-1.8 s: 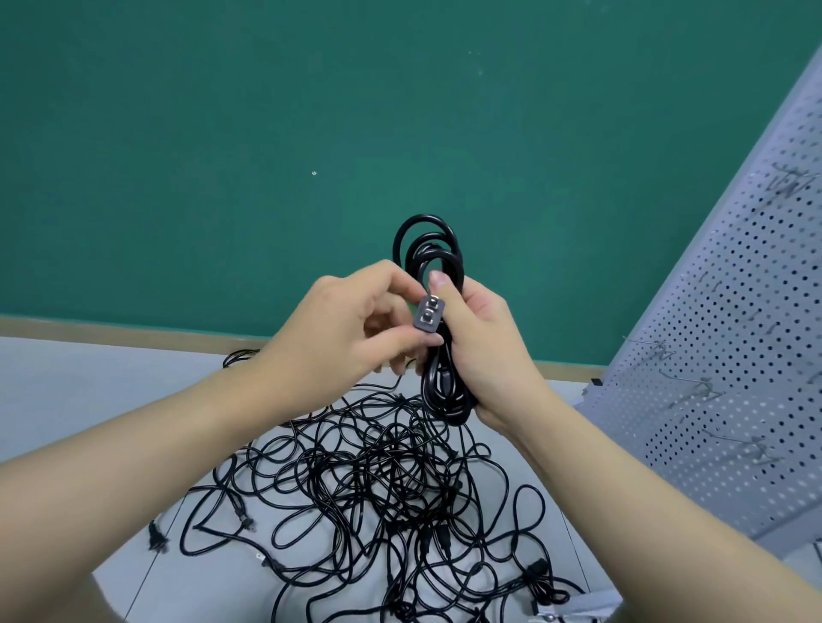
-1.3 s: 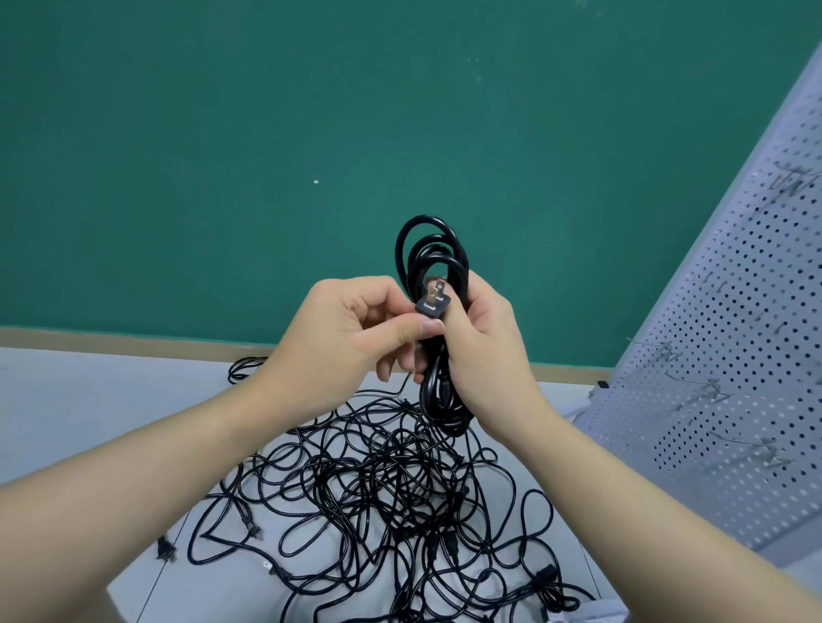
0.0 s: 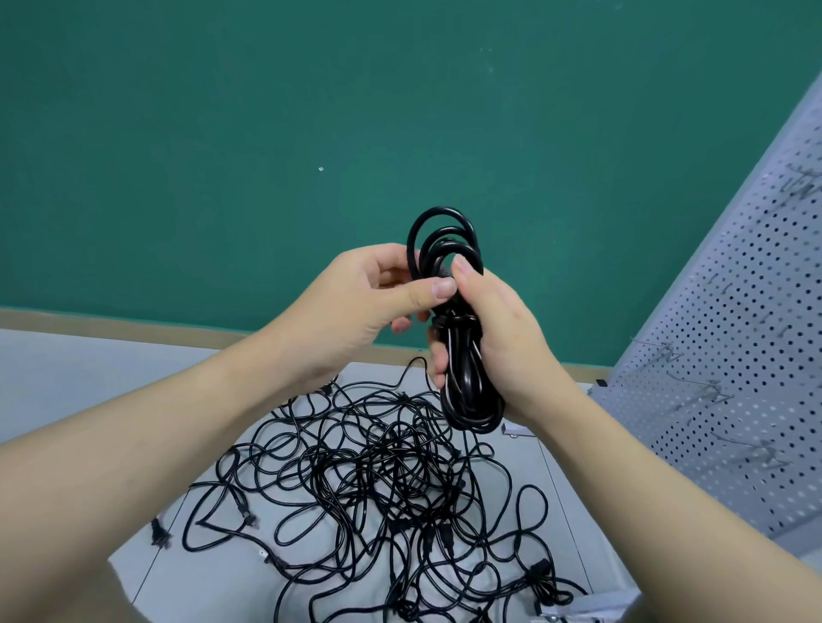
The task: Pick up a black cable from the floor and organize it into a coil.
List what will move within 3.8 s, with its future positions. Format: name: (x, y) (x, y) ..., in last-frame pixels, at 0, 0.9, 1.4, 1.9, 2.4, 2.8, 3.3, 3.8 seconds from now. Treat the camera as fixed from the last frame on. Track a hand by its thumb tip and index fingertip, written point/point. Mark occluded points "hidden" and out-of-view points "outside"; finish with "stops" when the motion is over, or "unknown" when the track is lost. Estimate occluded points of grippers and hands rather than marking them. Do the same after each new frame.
black power cable: (457, 321) (462, 328) (449, 344) (446, 344) (435, 349) (439, 340) (442, 313) (447, 322)
left hand: (447, 292)/(446, 272) (408, 282)/(436, 299) (451, 302)/(448, 310) (420, 307)/(429, 302) (414, 310)/(418, 312) (408, 308)/(419, 296) (400, 255)/(387, 223) (439, 296)/(417, 288)
right hand: (447, 259)/(420, 287) (459, 270)/(444, 307) (438, 292)/(421, 320) (435, 290)/(429, 301) (422, 292)/(413, 304) (429, 290)/(401, 311) (443, 281)/(421, 282) (444, 294)/(431, 288)

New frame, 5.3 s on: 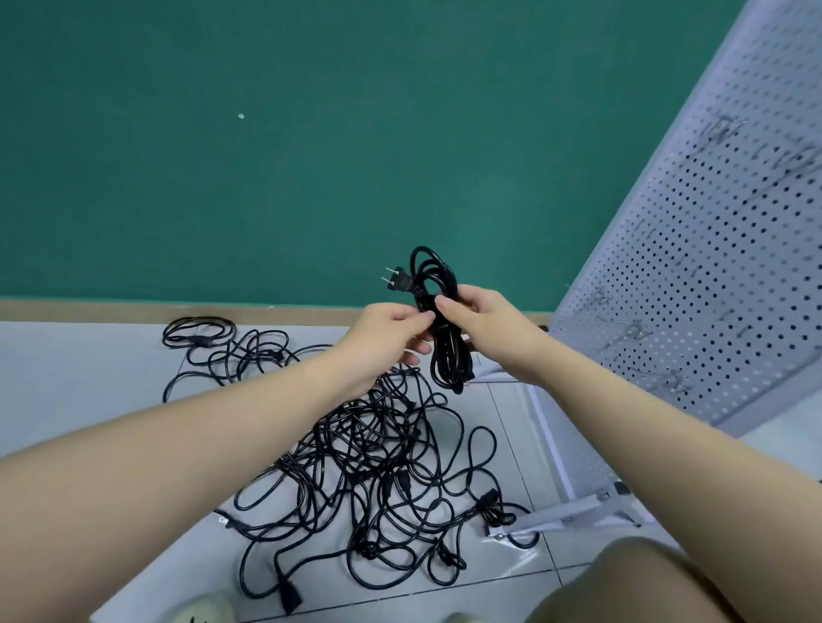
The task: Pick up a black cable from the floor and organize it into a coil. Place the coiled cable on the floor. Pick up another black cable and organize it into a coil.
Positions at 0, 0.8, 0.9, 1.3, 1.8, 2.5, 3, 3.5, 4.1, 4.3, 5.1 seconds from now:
black power cable: (442, 321) (530, 465) (531, 468) (524, 467) (537, 463) stops
black power cable: (493, 511) (493, 511) (493, 511) (493, 511) (493, 511) (444, 437) (374, 264) (319, 240) (371, 269) (389, 265) (355, 274)
left hand: (427, 318)/(433, 331) (510, 469)/(522, 461) (515, 471)/(529, 462) (498, 469)/(517, 462) (479, 487)/(480, 487) (439, 449)/(437, 453) (383, 273)/(391, 296) (329, 250)/(361, 291) (374, 279)/(378, 310) (381, 269)/(376, 287) (353, 239)/(343, 263)
right hand: (438, 300)/(428, 310) (530, 456)/(527, 451) (530, 456)/(529, 452) (527, 455)/(523, 448) (513, 464)/(507, 463) (446, 425)/(438, 410) (406, 268)/(393, 243) (382, 302)/(388, 277) (390, 278)/(379, 275) (405, 273)/(393, 274) (365, 265)/(353, 248)

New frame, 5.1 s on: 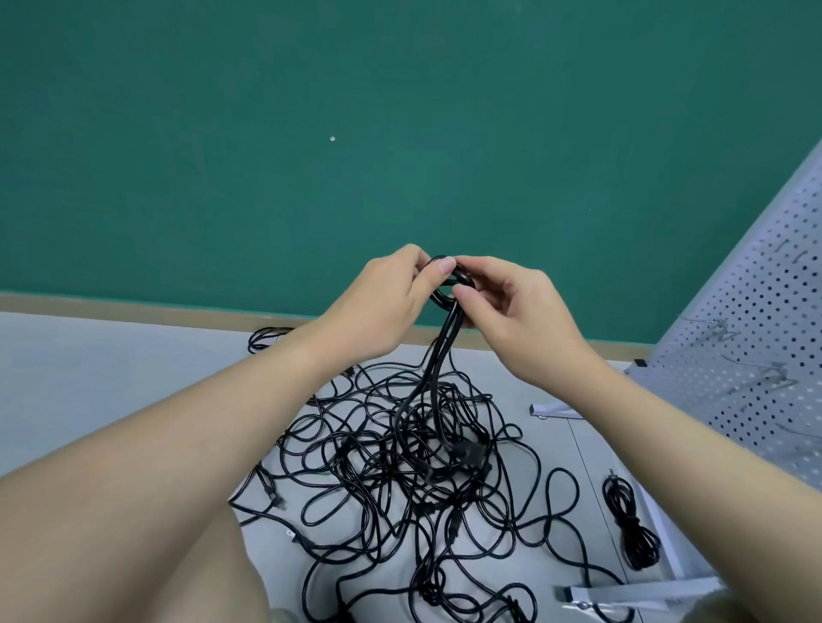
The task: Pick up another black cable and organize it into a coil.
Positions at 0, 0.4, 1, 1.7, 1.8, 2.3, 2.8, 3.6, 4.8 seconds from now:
black power cable: (450, 295) (459, 280) (478, 284) (463, 285) (458, 286) (477, 293) (456, 291) (432, 289) (386, 297)
left hand: (448, 258)/(433, 283) (434, 238)/(429, 271) (446, 246)/(460, 282) (442, 248)/(447, 272) (448, 250)/(444, 276) (480, 262)/(455, 278) (442, 236)/(437, 270) (434, 292)/(416, 318) (320, 265)/(338, 262)
right hand: (459, 286)/(446, 268) (474, 279)/(455, 259) (496, 294)/(478, 273) (482, 304)/(470, 290) (467, 302)/(468, 290) (479, 282)/(461, 299) (485, 310)/(482, 332) (526, 280)/(506, 291) (527, 317)/(569, 347)

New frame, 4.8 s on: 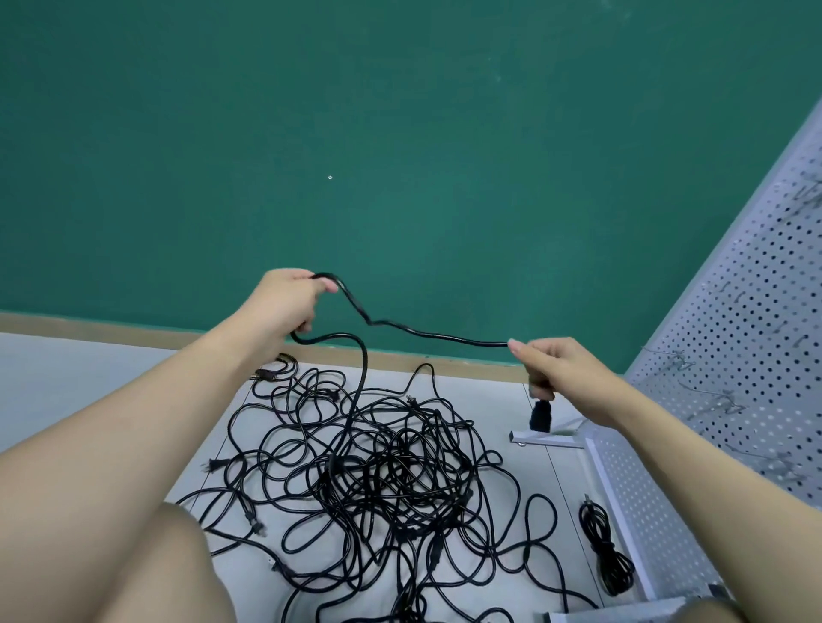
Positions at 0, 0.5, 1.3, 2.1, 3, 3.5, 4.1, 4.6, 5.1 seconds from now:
black power cable: (379, 322) (449, 300) (416, 246) (384, 300) (465, 306) (491, 309) (489, 314) (542, 318) (513, 344)
left hand: (319, 291)/(336, 290) (453, 363)/(447, 390) (390, 234)/(378, 271) (374, 238)/(422, 284) (451, 268)/(445, 298) (452, 277)/(469, 314) (512, 355)/(504, 394) (504, 388)/(466, 435) (447, 321)/(416, 341)
right hand: (505, 343)/(542, 371) (511, 262)/(488, 289) (455, 315)/(458, 331) (427, 344)/(425, 348) (455, 300)/(449, 316) (469, 293)/(498, 332) (479, 295)/(459, 335) (536, 282)/(542, 292) (494, 333)/(488, 320)

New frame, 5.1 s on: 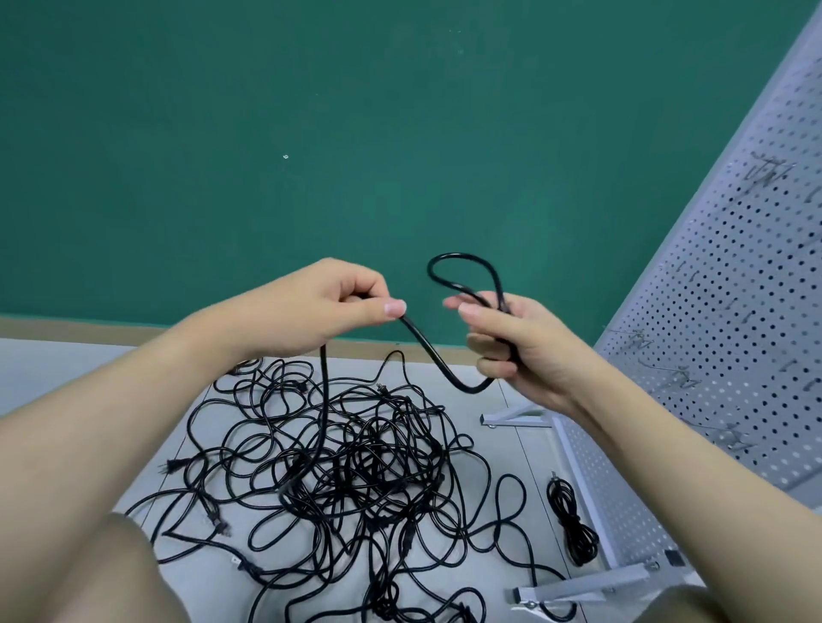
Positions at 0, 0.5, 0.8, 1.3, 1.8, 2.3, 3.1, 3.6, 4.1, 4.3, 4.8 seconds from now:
black power cable: (473, 328) (412, 336) (411, 356) (435, 355) (471, 305) (490, 289) (549, 297) (517, 313) (449, 389) (437, 403) (463, 322)
left hand: (402, 306)/(371, 328) (410, 298)/(371, 289) (420, 318)/(392, 331) (413, 395)/(395, 333) (380, 318)/(377, 329) (413, 314)/(412, 364) (382, 348)/(348, 383) (406, 315)/(408, 316) (443, 336)/(445, 305) (429, 363)/(387, 311) (372, 316)/(380, 357)
right hand: (453, 317)/(449, 304) (394, 357)/(406, 389) (396, 391)/(387, 405) (422, 385)/(429, 409) (454, 294)/(472, 333) (472, 274)/(451, 300) (533, 269)/(545, 274) (507, 256)/(487, 298) (436, 387)/(391, 384) (410, 425)/(382, 433) (435, 300)/(436, 311)

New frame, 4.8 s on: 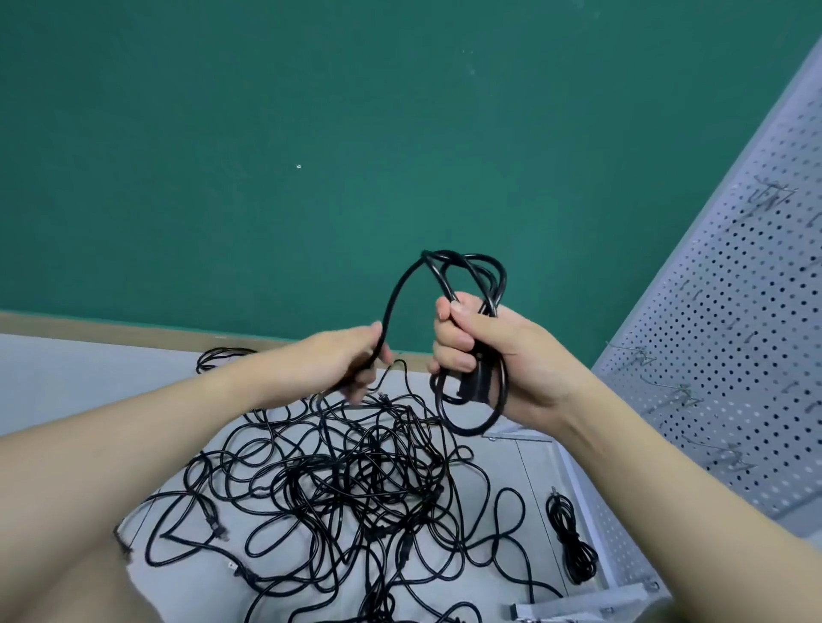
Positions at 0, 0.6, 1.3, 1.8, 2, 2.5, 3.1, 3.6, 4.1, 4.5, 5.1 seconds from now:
black power cable: (469, 334) (451, 340) (566, 312) (497, 334) (458, 357) (446, 384) (430, 392) (475, 313) (471, 323) (536, 307) (488, 343)
left hand: (379, 325)/(386, 366) (432, 379)/(407, 416) (364, 348)/(335, 383) (414, 335)/(401, 360) (422, 349)/(421, 359) (426, 327)/(422, 325) (395, 270)/(360, 311) (382, 314)/(388, 343) (437, 362)/(407, 392) (403, 335)/(380, 373) (427, 373)/(397, 368)
right hand: (443, 311)/(444, 322) (422, 329)/(405, 333) (551, 284)/(562, 287) (473, 285)/(459, 312) (428, 306)/(414, 348) (430, 389)/(391, 375) (395, 398)/(385, 397) (437, 316)/(430, 300) (436, 315)/(436, 317) (514, 289)/(516, 281) (465, 309)/(443, 329)

